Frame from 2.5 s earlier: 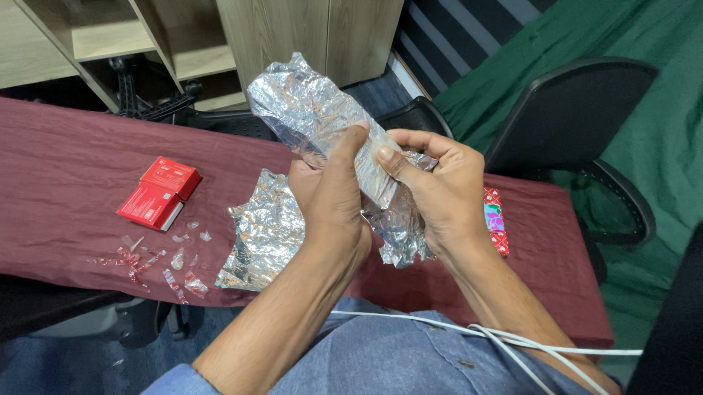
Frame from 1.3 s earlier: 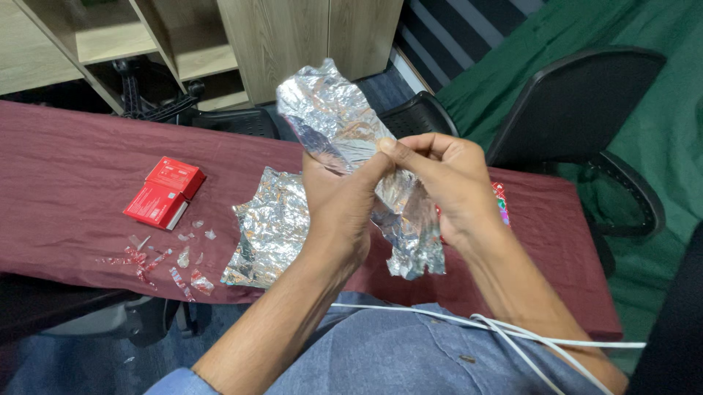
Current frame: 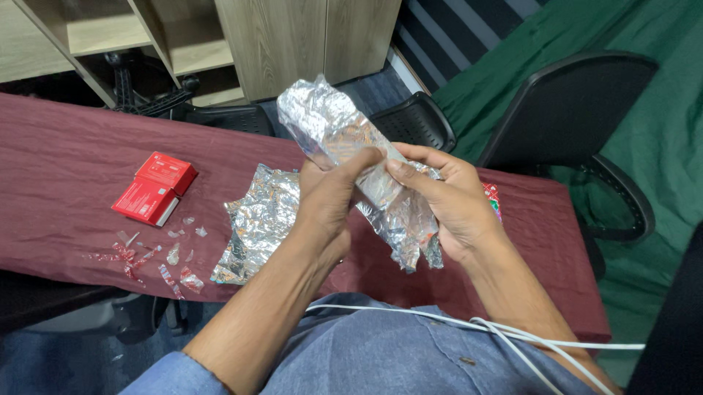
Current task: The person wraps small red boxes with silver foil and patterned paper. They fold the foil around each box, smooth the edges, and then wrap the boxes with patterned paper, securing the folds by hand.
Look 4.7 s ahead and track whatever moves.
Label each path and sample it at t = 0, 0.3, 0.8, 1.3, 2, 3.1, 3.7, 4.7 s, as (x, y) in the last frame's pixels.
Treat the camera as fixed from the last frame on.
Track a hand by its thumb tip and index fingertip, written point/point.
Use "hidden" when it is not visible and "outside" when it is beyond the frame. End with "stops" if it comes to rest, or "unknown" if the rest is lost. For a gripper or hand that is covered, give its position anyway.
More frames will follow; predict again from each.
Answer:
small box wrapped in silver foil: (360, 165) (363, 177) (353, 163) (333, 145) (308, 141) (328, 165) (337, 170) (336, 176)
left hand: (377, 156)/(369, 147) (332, 133)/(319, 138) (363, 155)/(354, 160) (338, 145)/(334, 143) (307, 137)/(311, 134) (264, 152)/(279, 151) (282, 167)/(294, 166) (328, 110)/(328, 128)
right hand: (394, 165)/(387, 149) (395, 179)/(396, 161) (400, 157)/(399, 152) (396, 149)/(393, 153) (372, 137)/(367, 142) (377, 147)/(379, 141) (388, 149)/(388, 140) (395, 97)/(392, 97)

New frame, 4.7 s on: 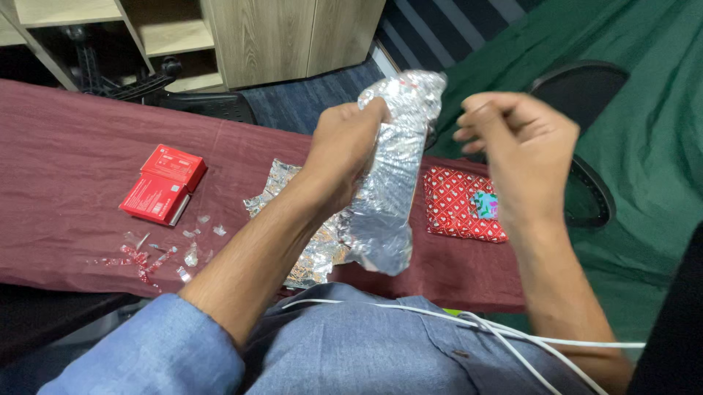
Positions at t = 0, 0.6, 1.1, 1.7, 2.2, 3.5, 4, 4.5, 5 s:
small box wrapped in silver foil: (390, 176) (397, 153) (392, 155) (392, 153) (383, 156) (396, 170) (402, 176) (388, 175) (393, 180)
small piece of clear tape: hidden hidden hidden hidden hidden (406, 140) (410, 151) (403, 153) (395, 154)
left hand: (385, 107)/(384, 127) (399, 95)/(397, 93) (379, 104)/(371, 126) (374, 100)/(371, 112) (363, 104)/(356, 124) (382, 119)/(366, 138) (384, 127)/(371, 150) (368, 125)/(361, 136) (371, 127)/(365, 138)
right hand: (476, 101)/(469, 100) (409, 148)/(431, 104) (403, 149)/(410, 116) (401, 149)/(408, 121) (391, 151)/(394, 121) (416, 140)/(415, 133) (420, 151)/(423, 148) (423, 148)/(422, 143) (405, 155)/(409, 148)

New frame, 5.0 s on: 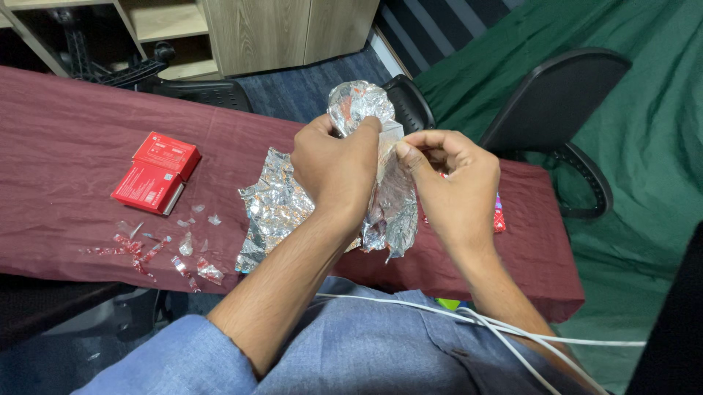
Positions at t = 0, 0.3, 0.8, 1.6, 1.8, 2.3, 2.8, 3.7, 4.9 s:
small box wrapped in silver foil: (390, 173) (387, 175) (374, 169) (401, 170) (401, 166) (416, 171) (433, 177) (443, 170) (419, 169)
small piece of clear tape: (392, 147) (390, 152) (426, 98) (466, 59) (471, 57) (465, 57) (475, 59) (511, 78) (483, 65)
left hand: (368, 119)/(362, 131) (365, 122)/(358, 134) (353, 122)/(352, 123) (397, 122)/(389, 114) (390, 126)/(380, 117) (407, 127)/(413, 122) (411, 131)/(408, 128) (432, 121)/(419, 124) (401, 119)/(403, 117)
right hand: (403, 148)/(407, 141) (404, 155)/(405, 148) (436, 122)/(434, 114) (409, 138)/(463, 83) (402, 150)/(465, 78) (421, 167)/(467, 81) (442, 176)/(474, 78) (454, 159)/(505, 94) (422, 156)/(480, 85)

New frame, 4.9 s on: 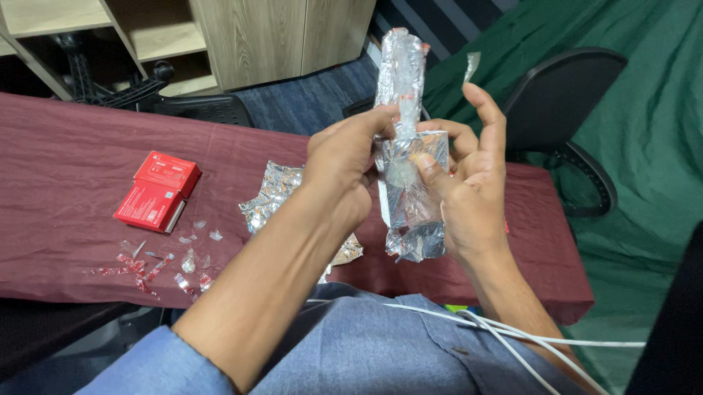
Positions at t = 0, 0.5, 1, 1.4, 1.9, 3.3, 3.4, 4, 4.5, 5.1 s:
small box wrapped in silver foil: (413, 173) (411, 172) (414, 179) (418, 182) (405, 169) (409, 159) (409, 158) (398, 145) (391, 143) (399, 145)
small piece of clear tape: (471, 67) (465, 58) (474, 69) (517, 75) (465, 92) (462, 94) (463, 92) (445, 82) (436, 101) (430, 104)
left hand: (393, 124)/(396, 122) (401, 120)/(409, 109) (409, 141)/(411, 127) (399, 149)/(408, 141) (384, 151)/(401, 151) (410, 130)/(404, 131) (415, 130)/(412, 127) (397, 120)/(393, 115) (389, 120)/(382, 125) (397, 122)/(398, 113)
right hand: (416, 161)/(471, 87) (416, 155)/(465, 78) (423, 160)/(470, 85) (426, 164)/(507, 90) (428, 130)/(461, 101) (431, 137)/(469, 102) (435, 134)/(471, 98) (415, 132)/(446, 94) (413, 144)/(440, 108) (416, 129)/(423, 110)

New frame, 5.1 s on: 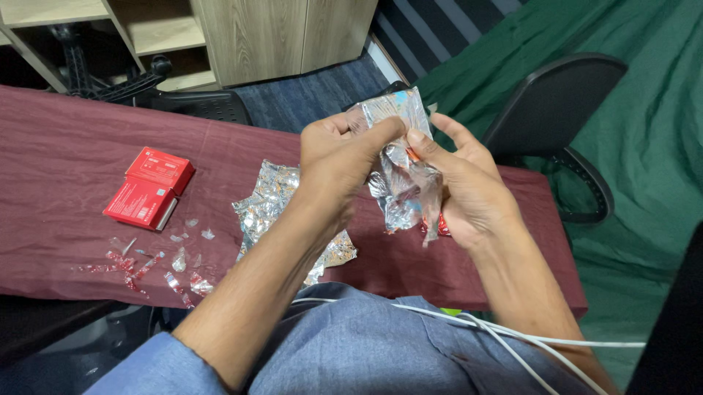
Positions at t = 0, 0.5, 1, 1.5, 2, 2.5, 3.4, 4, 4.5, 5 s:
small box wrapped in silver foil: (400, 148) (415, 134) (416, 131) (408, 125) (400, 120) (394, 118) (389, 120) (398, 121) (395, 113) (388, 108)
small piece of clear tape: (432, 109) (472, 102) (473, 102) (470, 92) (470, 99) (432, 126) (417, 135) hidden hidden hidden
left hand: (399, 126)/(400, 117) (417, 128)/(410, 162) (422, 137)/(426, 144) (414, 136)/(417, 136) (406, 132)/(407, 130) (404, 133)/(398, 131) (400, 137)/(389, 129) (410, 140)/(392, 128) (408, 129)/(400, 124) (397, 127)/(393, 123)
right hand: (418, 133)/(425, 115) (434, 125)/(468, 108) (437, 124)/(468, 108) (430, 128)/(467, 102) (470, 112)/(463, 106) (469, 116)/(447, 137) (431, 133)/(433, 144) (425, 132)/(424, 151) (430, 137)/(425, 142) (438, 133)/(424, 139)

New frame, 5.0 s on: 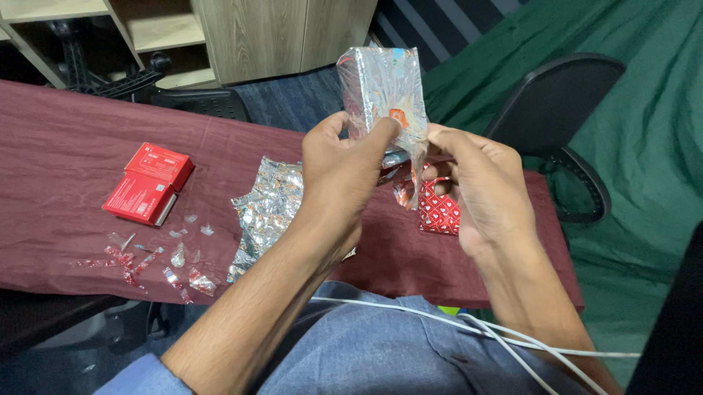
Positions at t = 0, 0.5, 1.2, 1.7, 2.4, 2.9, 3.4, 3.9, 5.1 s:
small box wrapped in silver foil: (386, 104) (400, 115) (427, 141) (415, 138) (411, 153) (410, 148) (404, 149) (389, 146) (379, 168)
left hand: (394, 123)/(391, 120) (402, 139)/(395, 124) (426, 165)/(422, 143) (411, 171)/(403, 149) (410, 181)/(402, 166) (416, 170)/(405, 173) (410, 165)/(401, 172) (398, 167)/(378, 169) (389, 180)/(376, 193)
right hand: (436, 130)/(421, 136) (455, 129)/(439, 120) (458, 108)/(454, 81) (453, 124)/(460, 95) (443, 137)/(446, 113) (437, 126)/(444, 114) (441, 125)/(441, 105) (421, 132)/(428, 111) (424, 142)/(410, 134)

